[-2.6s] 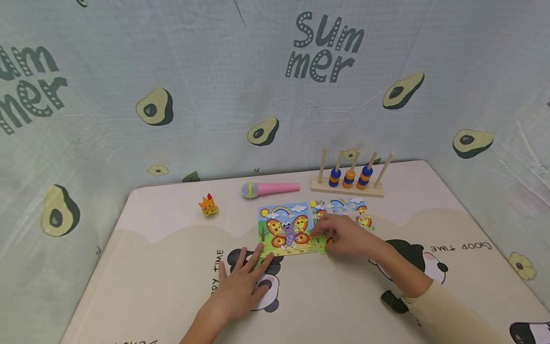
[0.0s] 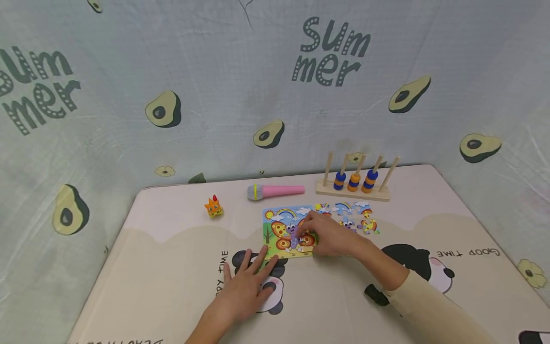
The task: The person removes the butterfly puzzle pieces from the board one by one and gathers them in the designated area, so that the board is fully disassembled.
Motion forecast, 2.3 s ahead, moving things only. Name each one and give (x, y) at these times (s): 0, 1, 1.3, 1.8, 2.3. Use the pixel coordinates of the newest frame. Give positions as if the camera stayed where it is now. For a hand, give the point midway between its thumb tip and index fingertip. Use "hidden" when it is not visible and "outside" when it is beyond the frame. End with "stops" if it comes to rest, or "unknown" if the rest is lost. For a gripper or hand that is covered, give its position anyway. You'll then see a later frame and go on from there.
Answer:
butterfly puzzle piece with orange lower wing: (306, 242) (336, 242) (349, 242) (365, 244) (374, 246)
right hand: (303, 244) (332, 244) (344, 244) (358, 246) (368, 248)

